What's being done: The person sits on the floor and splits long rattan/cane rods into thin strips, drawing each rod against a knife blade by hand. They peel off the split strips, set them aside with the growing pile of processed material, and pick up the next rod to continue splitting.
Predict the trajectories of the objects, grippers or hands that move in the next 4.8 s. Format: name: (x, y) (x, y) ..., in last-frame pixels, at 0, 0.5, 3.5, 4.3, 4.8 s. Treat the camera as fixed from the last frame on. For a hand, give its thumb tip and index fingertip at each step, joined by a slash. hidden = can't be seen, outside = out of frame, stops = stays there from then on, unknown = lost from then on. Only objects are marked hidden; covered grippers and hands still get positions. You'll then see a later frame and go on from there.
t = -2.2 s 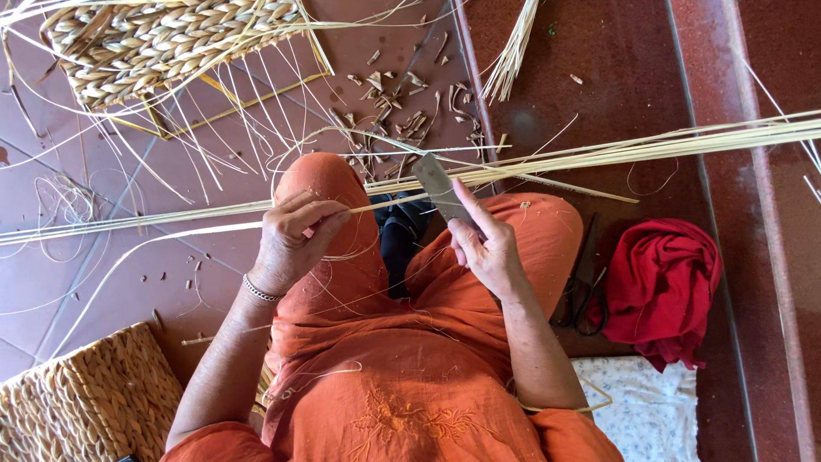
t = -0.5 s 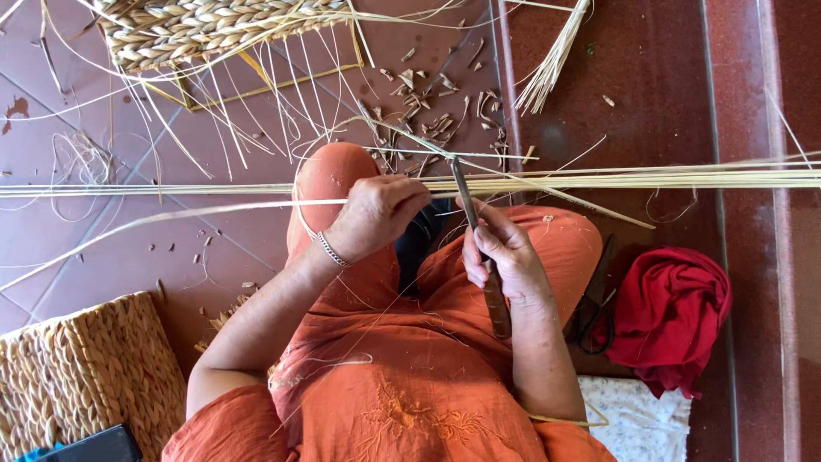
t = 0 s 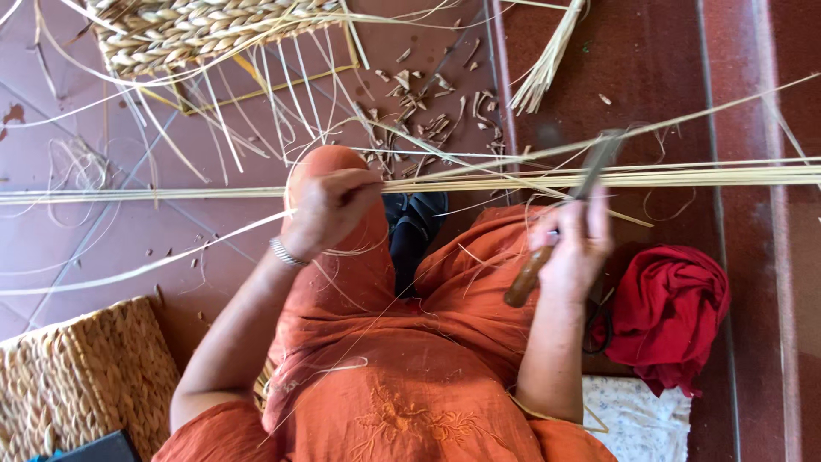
knife with wooden handle: (562, 221) (569, 237) (542, 199) (550, 190) (542, 193)
long split rattan strip: (346, 195) (306, 195) outside hidden hidden
thin split rattan strip: (430, 148) (430, 148) (430, 148) (430, 148) (388, 130)
left hand: (376, 189)/(378, 179) (306, 200)/(305, 193) outside (338, 89)/(337, 96) (319, 165)/(327, 160)
right hand: (574, 203)/(594, 172) (599, 221)/(593, 178) (557, 147)/(559, 143) (553, 161)/(561, 147) (552, 162)/(555, 143)

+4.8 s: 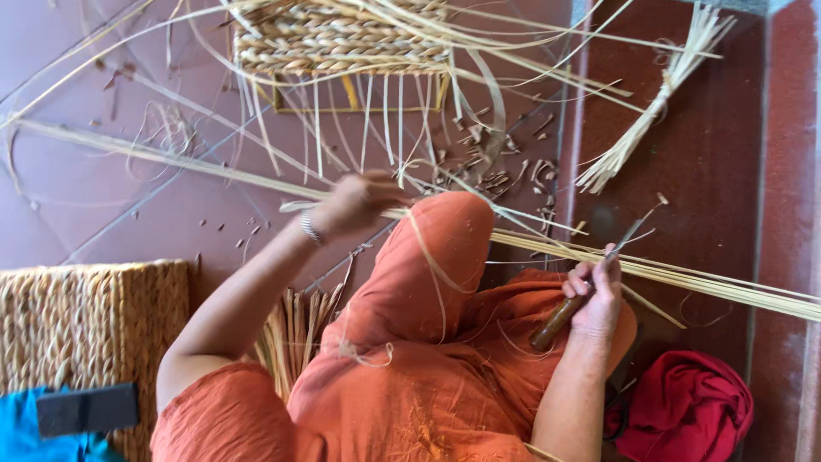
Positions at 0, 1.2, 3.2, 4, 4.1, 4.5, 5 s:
knife with wooden handle: (590, 282) (585, 303) (559, 296) (533, 242) (520, 240) (496, 266) (511, 383)
thin split rattan strip: (455, 182) (485, 154) hidden hidden hidden hidden hidden
bent thin rattan strip: hidden outside outside outside outside (556, 404) (509, 374)
left hand: (396, 202)/(404, 200) (381, 156)/(393, 143) unknown
right hand: (607, 256)/(614, 240) (603, 282)/(608, 259) (579, 260)/(568, 246) (509, 225)/(559, 195) (499, 228)/(546, 197) (483, 260)/(516, 236) (526, 351)/(513, 333)

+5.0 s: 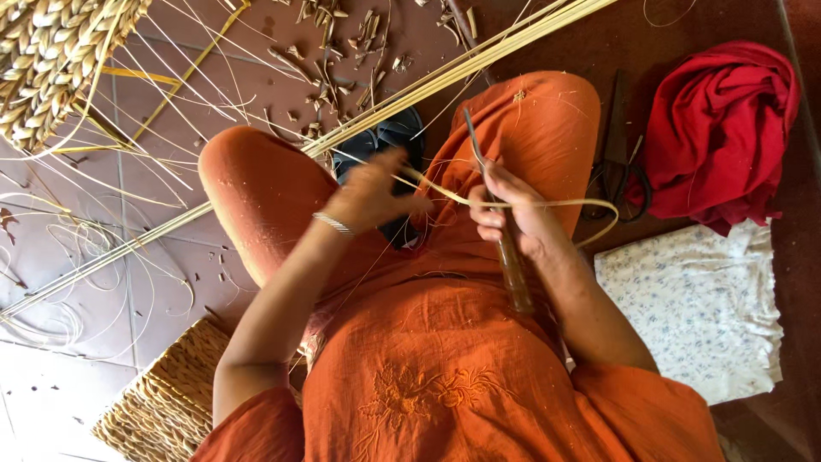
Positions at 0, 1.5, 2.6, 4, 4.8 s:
knife with wooden handle: (498, 212) (517, 203) (530, 156) (520, 152) (429, 52)
bent thin rattan strip: (494, 204) (426, 244) hidden hidden hidden
bundle of long rattan rods: (385, 109) (385, 109) (385, 109) (292, 128) (317, 65)
left hand: (424, 206)/(396, 154) (359, 168)/(356, 169) outside (270, 130)/(264, 131) (261, 121)/(267, 104)
right hand: (492, 172)/(471, 162) (525, 166)/(486, 154) (529, 118)/(502, 119) (527, 130)/(487, 115) outside/(378, 1)

